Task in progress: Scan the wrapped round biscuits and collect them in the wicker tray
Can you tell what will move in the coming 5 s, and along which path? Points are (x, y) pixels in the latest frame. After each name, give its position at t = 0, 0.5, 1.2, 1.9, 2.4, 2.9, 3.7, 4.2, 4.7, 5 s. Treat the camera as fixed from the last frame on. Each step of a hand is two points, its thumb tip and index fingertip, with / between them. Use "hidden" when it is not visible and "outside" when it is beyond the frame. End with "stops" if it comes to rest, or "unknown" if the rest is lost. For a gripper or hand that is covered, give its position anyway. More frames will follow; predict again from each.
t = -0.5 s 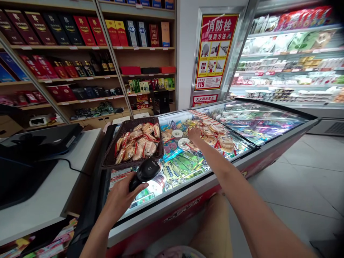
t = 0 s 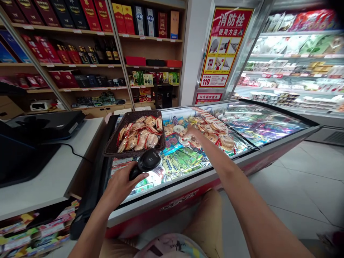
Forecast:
black handheld barcode scanner: (147, 162) (149, 156) (155, 135) (130, 135) (139, 136) (157, 132) (137, 129) (152, 123) (151, 114) (143, 115)
wrapped round biscuit: hidden hidden (173, 136) (152, 140) stops
wrapped round biscuit: (169, 130) (169, 130) (169, 130) (169, 130) (174, 129) (180, 127) (154, 125) hidden hidden hidden
wrapped round biscuit: hidden hidden hidden hidden hidden hidden hidden hidden (186, 128) (165, 115)
left hand: (147, 173)/(141, 170) (150, 166)/(144, 165) (155, 142)/(150, 147) (133, 141)/(128, 148) (140, 142)/(136, 147) (157, 141)/(153, 140) (137, 137)/(133, 141) (150, 131)/(147, 134) (150, 121)/(146, 126) (144, 122)/(141, 126)

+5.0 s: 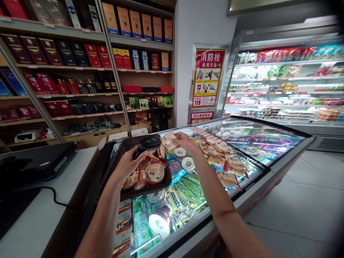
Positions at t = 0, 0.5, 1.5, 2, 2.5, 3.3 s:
black handheld barcode scanner: (148, 145) (145, 146) (144, 145) (145, 148) (146, 149) (151, 153)
wrapped round biscuit: hidden hidden hidden hidden (180, 154) (173, 150)
left hand: (149, 153)/(145, 157) (147, 154)/(145, 151) (144, 155)/(141, 155) (146, 155)/(143, 153) (147, 155)/(145, 156) (149, 162)/(148, 160)
right hand: (171, 139)/(173, 138) (164, 141)/(166, 140) (182, 135)/(184, 132) (203, 146)/(210, 145) (179, 156)/(182, 145) (174, 141)/(173, 142)

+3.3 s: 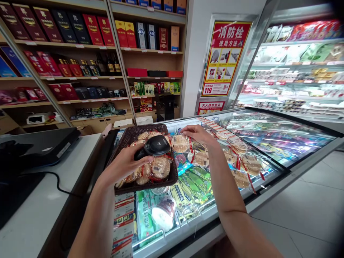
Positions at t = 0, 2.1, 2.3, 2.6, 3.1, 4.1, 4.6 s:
black handheld barcode scanner: (156, 147) (150, 138) (150, 139) (151, 140) (153, 140) (135, 133) (136, 133)
wrapped round biscuit: hidden (211, 131) (193, 132) (172, 132) (172, 134) hidden hidden
left hand: (153, 157)/(152, 154) (149, 149)/(144, 149) (150, 150)/(146, 150) (150, 151)/(148, 150) (151, 152)/(148, 152) (137, 143)/(131, 145) (140, 143)/(132, 146)
right hand: (183, 134)/(181, 135) (210, 134)/(214, 133) unknown

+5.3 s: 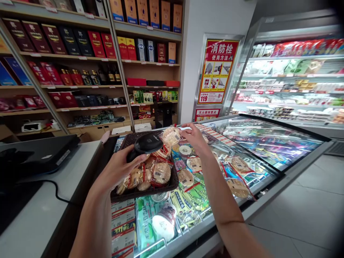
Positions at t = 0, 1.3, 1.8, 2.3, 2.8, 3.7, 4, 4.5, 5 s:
black handheld barcode scanner: (147, 144) (138, 140) (140, 142) (142, 142) (149, 147) (141, 142) (144, 142) (149, 147) (150, 147)
wrapped round biscuit: (171, 136) (141, 163) (141, 163) (141, 163) (141, 163) hidden hidden hidden hidden
wrapped round biscuit: (200, 135) (200, 135) (200, 135) (190, 137) (175, 141) (141, 162) (141, 162) hidden hidden
wrapped round biscuit: (199, 143) (199, 143) (199, 143) (199, 143) (199, 143) (199, 143) (199, 143) (193, 135) (172, 143)
left hand: (147, 155)/(145, 153) (139, 151)/(135, 154) (140, 154)/(134, 157) (142, 154)/(139, 155) (149, 157)/(147, 153) (142, 153)/(137, 156) (144, 154)/(138, 157) (148, 158)/(145, 158) (148, 158)/(146, 159)
right hand: (179, 131)/(182, 128) (168, 140)/(168, 139) (199, 135)/(204, 134) unknown

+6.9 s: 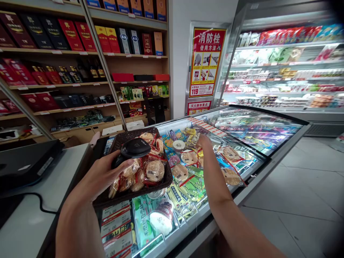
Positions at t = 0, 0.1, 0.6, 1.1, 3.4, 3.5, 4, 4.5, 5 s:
black handheld barcode scanner: (134, 149) (135, 150) (128, 147) (129, 155) (159, 154) (159, 153) (141, 157) (102, 149) (137, 151)
wrapped round biscuit: (198, 141) (191, 135) (154, 140) (158, 140) hidden hidden hidden hidden hidden
wrapped round biscuit: (189, 157) (189, 157) (189, 157) (189, 157) (191, 148) (190, 148) (175, 147) (128, 158) hidden
left hand: (135, 161)/(133, 157) (135, 161)/(134, 155) (128, 160)/(128, 155) (126, 169)/(126, 163) (161, 168)/(153, 163) (162, 169)/(153, 164) (142, 172)/(136, 169) (103, 163)/(103, 163) (136, 165)/(132, 163)
right hand: (189, 140)/(193, 134) (187, 140)/(190, 130) (156, 144)/(156, 137) (158, 135)/(162, 133) (195, 156)/(198, 151) (194, 157)/(198, 151) (175, 158)/(181, 152) (130, 155)/(129, 148) (180, 169)/(183, 162)

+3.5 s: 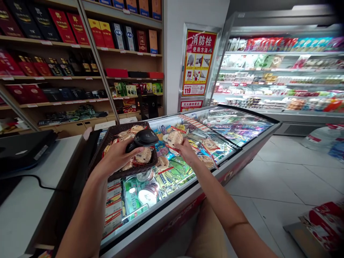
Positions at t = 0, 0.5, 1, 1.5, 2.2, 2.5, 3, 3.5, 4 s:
black handheld barcode scanner: (144, 138) (129, 139) (97, 132) (126, 135) (131, 136) (131, 136) (133, 139) (113, 136) (107, 133)
wrapped round biscuit: (175, 139) (161, 137) (121, 145) hidden hidden hidden hidden hidden hidden
wrapped round biscuit: (162, 163) (162, 163) (162, 163) (162, 163) (165, 158) (164, 143) (155, 140) (135, 137) (129, 140)
left hand: (145, 148)/(140, 147) (129, 148)/(125, 149) (99, 142)/(98, 145) (125, 144)/(122, 146) (130, 146)/(128, 144) (130, 146)/(129, 142) (134, 148)/(132, 147) (114, 144)/(113, 147) (108, 142)/(109, 142)
right hand: (175, 144)/(179, 140) (159, 143)/(164, 140) (121, 142)/(120, 136) (165, 156)/(168, 151) (162, 164)/(167, 156) (167, 144)/(171, 143) (155, 142)/(164, 138) (135, 138)/(146, 131) (134, 132)/(139, 127)

